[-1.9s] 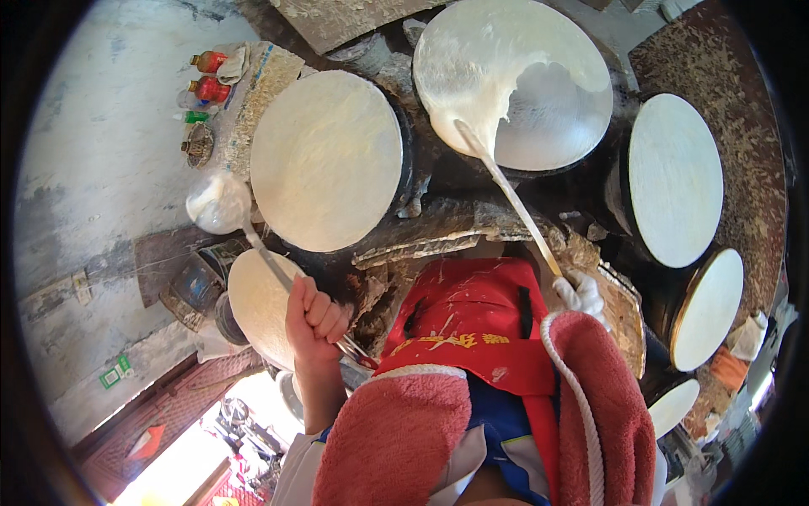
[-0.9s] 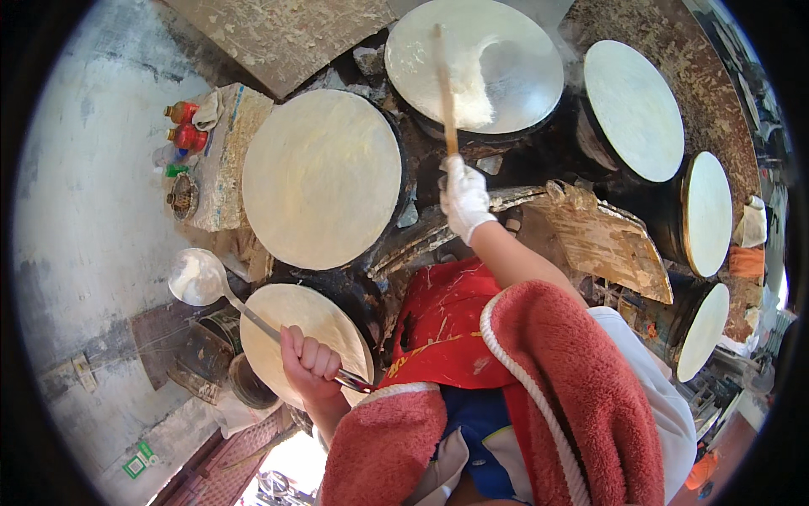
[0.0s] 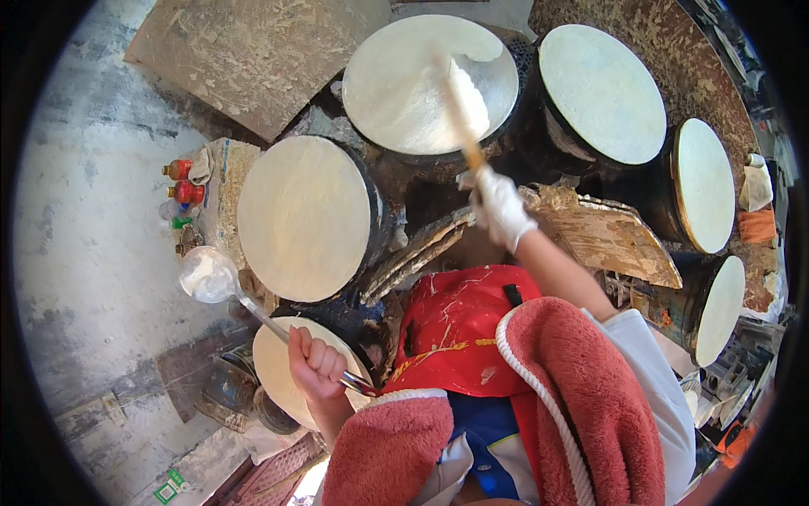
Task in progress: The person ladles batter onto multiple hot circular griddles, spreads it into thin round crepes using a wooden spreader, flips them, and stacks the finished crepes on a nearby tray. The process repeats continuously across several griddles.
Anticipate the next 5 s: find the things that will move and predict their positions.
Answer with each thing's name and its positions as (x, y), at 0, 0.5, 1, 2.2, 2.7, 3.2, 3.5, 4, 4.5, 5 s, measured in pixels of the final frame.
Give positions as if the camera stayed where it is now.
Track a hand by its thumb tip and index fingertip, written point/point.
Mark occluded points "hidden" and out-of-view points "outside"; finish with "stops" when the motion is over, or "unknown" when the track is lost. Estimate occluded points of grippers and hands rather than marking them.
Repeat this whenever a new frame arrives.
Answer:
metal ladle: (253, 310) (291, 275) (330, 248) (426, 105) (434, 105) (408, 81) (344, 149) (264, 320) (330, 418) (458, 303)
long wooden spreader: (460, 116) (491, 107) (503, 119) (487, 78) (469, 97) (505, 78) (493, 81) (454, 117) (435, 111) (494, 127)
left hand: (287, 328)/(300, 354) (329, 302)/(343, 333) (370, 281)/(389, 314) (434, 118)/(443, 130) (449, 117)/(451, 128) (400, 110)/(403, 129) (365, 192)/(378, 216) (309, 348)/(337, 369) (364, 441)/(387, 451) (464, 335)/(475, 356)
right hand: (482, 176)/(472, 195) (529, 169)/(518, 192) (558, 163)/(556, 187) (526, 128)/(525, 143) (500, 150)/(494, 174) (544, 128)/(540, 148) (545, 147)/(540, 145) (528, 169)/(518, 172) (512, 165)/(502, 148) (551, 182)/(543, 162)

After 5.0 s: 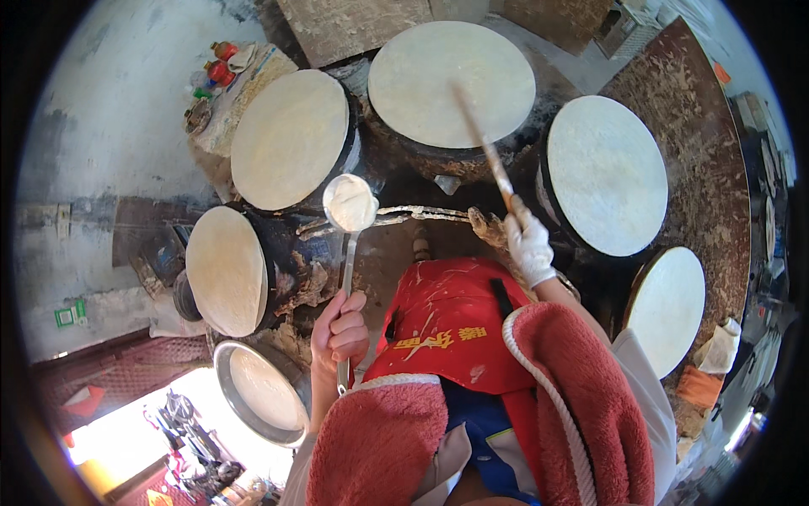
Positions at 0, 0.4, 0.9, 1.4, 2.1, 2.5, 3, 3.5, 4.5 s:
metal ladle: (349, 259) (306, 292) (224, 411) (255, 420) (291, 407) (284, 398) (209, 454) (220, 473) (213, 358)
long wooden spreader: (484, 145) (429, 143) (293, 220) (247, 321) (257, 367) (284, 385) (212, 430) (211, 428) (340, 181)
left hand: (339, 290)/(337, 311) (315, 319)/(320, 341) (251, 429)/(268, 438) (266, 430)/(270, 440) (301, 407)/(306, 414) (287, 396)/(292, 406) (212, 454)/(220, 461) (228, 476)/(236, 482) (233, 389)/(240, 404)
right hand: (510, 220)/(512, 200) (480, 214)/(479, 199) (345, 262)/(352, 256) (289, 326)/(293, 319) (284, 361)/(285, 352) (301, 378)/(303, 369) (235, 422)/(240, 420) (228, 399)/(207, 406) (370, 257)/(375, 253)

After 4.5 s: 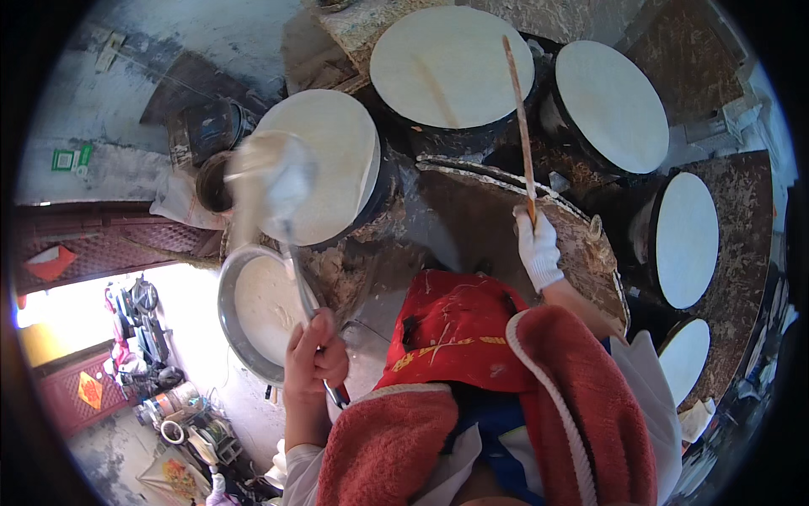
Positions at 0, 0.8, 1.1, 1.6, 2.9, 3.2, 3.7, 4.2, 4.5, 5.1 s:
metal ladle: (293, 259) (323, 163) (344, 185) (332, 187) (509, 232) (593, 328) (618, 407) (622, 406) (613, 360) (571, 50)
long wooden spreader: (522, 126) (543, 81) (482, 88) (382, 110) (731, 329) (634, 501) (605, 499) (579, 494) (566, 491) (620, 120)
thin round pale crepe: (451, 67) (451, 67) (451, 67) (451, 67) (704, 258) (671, 439) outside outside outside hidden
left hand: (311, 314)/(313, 339) (308, 201)/(297, 222) (333, 215)/(322, 231) (322, 222)/(312, 241) (463, 248)/(446, 264) (565, 328)/(552, 338) (610, 405)/(602, 410) (614, 404)/(607, 408) (591, 364)/(583, 374) (575, 69)/(565, 76)
right hand: (519, 214)/(518, 212) (500, 120)/(498, 135) (484, 124)/(503, 118) (441, 125)/(446, 118) (708, 311)/(701, 313) (634, 484)/(629, 481) outside outside/(445, 499) (524, 479)/(525, 479) (593, 192)/(597, 180)

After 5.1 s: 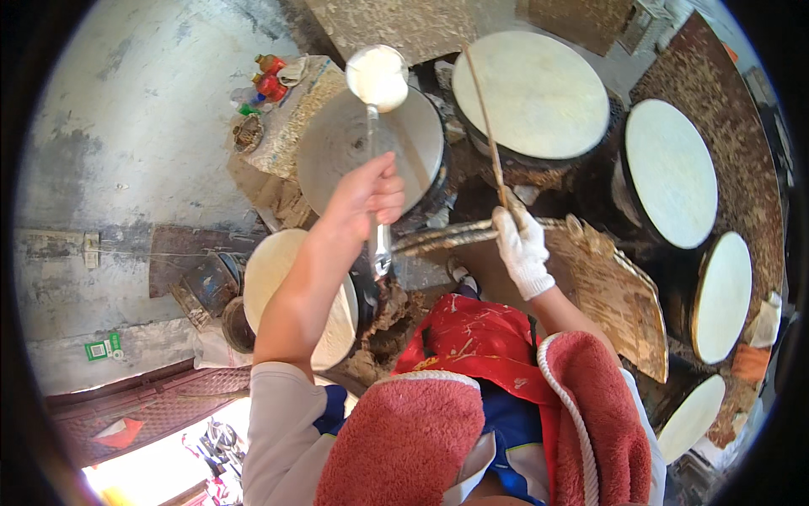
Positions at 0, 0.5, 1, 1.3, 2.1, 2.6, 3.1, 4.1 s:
metal ladle: (374, 142) (331, 145) (230, 179) (228, 200) (227, 282) (239, 307) (246, 344) (263, 407)
long wooden spreader: (487, 126) (416, 124) (409, 110) (353, 122) (343, 142) (346, 161) (355, 173) (361, 202)
left hand: (391, 152)/(383, 173) (338, 168)/(334, 180) (251, 191)/(255, 210) (250, 224)/(252, 243) (253, 294)/(263, 310) (267, 318)/(278, 332) unknown
right hand: (499, 215)/(502, 196) (432, 184)/(433, 176) (411, 162)/(419, 155) (380, 165)/(386, 161) (400, 150)/(401, 146) (406, 144)/(404, 141) (411, 141)/(406, 140) (409, 268)/(412, 269)

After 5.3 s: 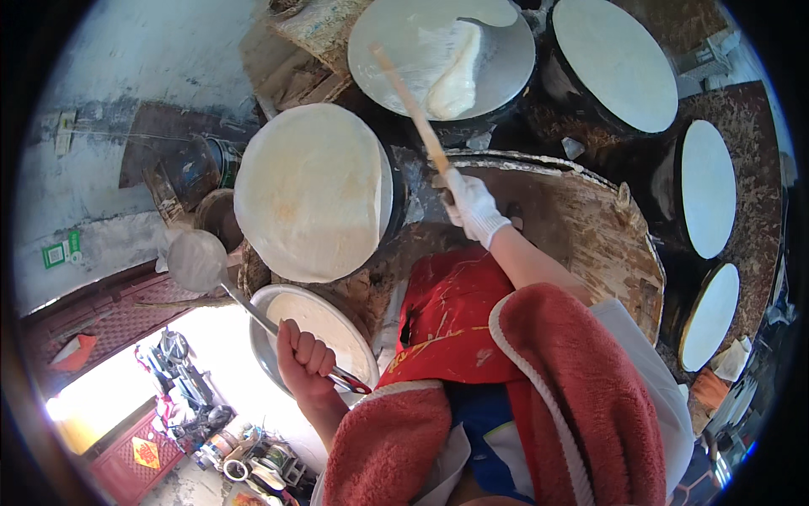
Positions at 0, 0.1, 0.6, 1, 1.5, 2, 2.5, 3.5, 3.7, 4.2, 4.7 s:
metal ladle: (244, 304) (245, 299) (278, 267) (311, 237) (341, 222) (392, 127) (428, 64) (379, 113) (355, 234) (325, 412) (279, 398)
long wooden spreader: (412, 111) (428, 109) (444, 139) (514, 73) (510, 23) (496, 68) (487, 61) (529, 62) (465, 132) (332, 249) (358, 74)
thin round golden crepe: (312, 192) (312, 192) (312, 192) (312, 192) (312, 192) (312, 192) (312, 192) (312, 192) (312, 192) (320, 191) (268, 133)
left hand: (279, 326)/(289, 349) (282, 319)/(291, 343) (316, 294)/(326, 320) (353, 270)/(368, 301) (394, 262)/(411, 295) (416, 165)/(413, 191) (439, 78)/(443, 87) (381, 149)/(387, 173) (364, 267)/(376, 292) (355, 435)/(370, 446) (300, 424)/(312, 435)
right hand: (464, 150)/(450, 166) (459, 170)/(449, 187) (493, 201)/(492, 204) (561, 128)/(548, 152) (541, 65)/(533, 90) (533, 129)/(530, 139) (523, 108)/(522, 121) (567, 127)/(566, 130) (528, 179)/(532, 175) (405, 203)/(387, 197) (347, 95)/(362, 78)

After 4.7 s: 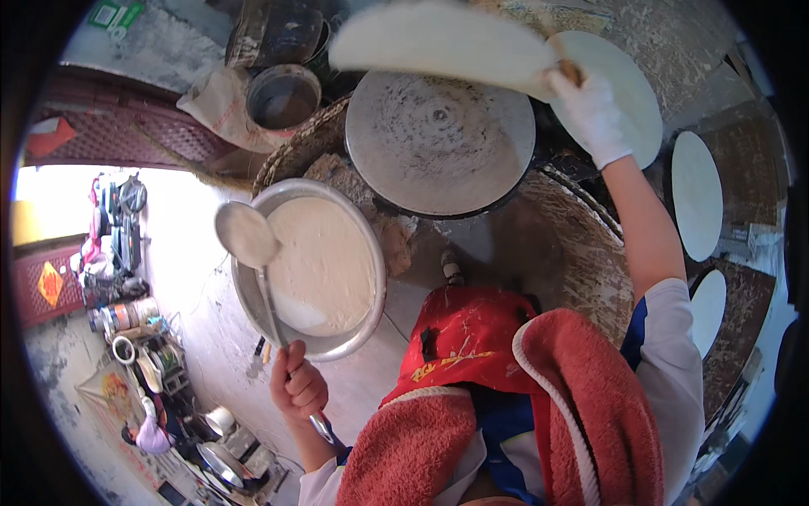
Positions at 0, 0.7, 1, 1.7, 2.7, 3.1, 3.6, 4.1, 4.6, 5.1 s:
metal ladle: (268, 304) (587, 320) (622, 387) (614, 440) (343, 311) (354, 306) (233, 324) (266, 350) (420, 271) (501, 116)
long wooden spreader: (566, 70) (681, 448) outside outside (411, 279) (382, 307) (282, 293) (369, 310) (541, 188) (528, 111)
thin round golden crepe: (445, 44) (679, 430) outside (456, 486) hidden hidden hidden hidden hidden hidden
left hand: (277, 348)/(287, 368) (562, 323)/(554, 341) (614, 381)/(608, 391) (616, 437)/(611, 445) (352, 321)/(345, 338) (361, 306)/(353, 322) (241, 331)/(248, 357) (275, 360)/(277, 381) (419, 293)/(410, 317) (515, 129)/(506, 139)
right hand: (553, 75)/(559, 73) (663, 444)/(660, 442) outside (408, 497)/(404, 493) (467, 328)/(473, 318) (427, 345)/(436, 336) (371, 348)/(372, 336) (476, 330)/(459, 313) (556, 304)/(560, 286) (527, 196)/(523, 186)

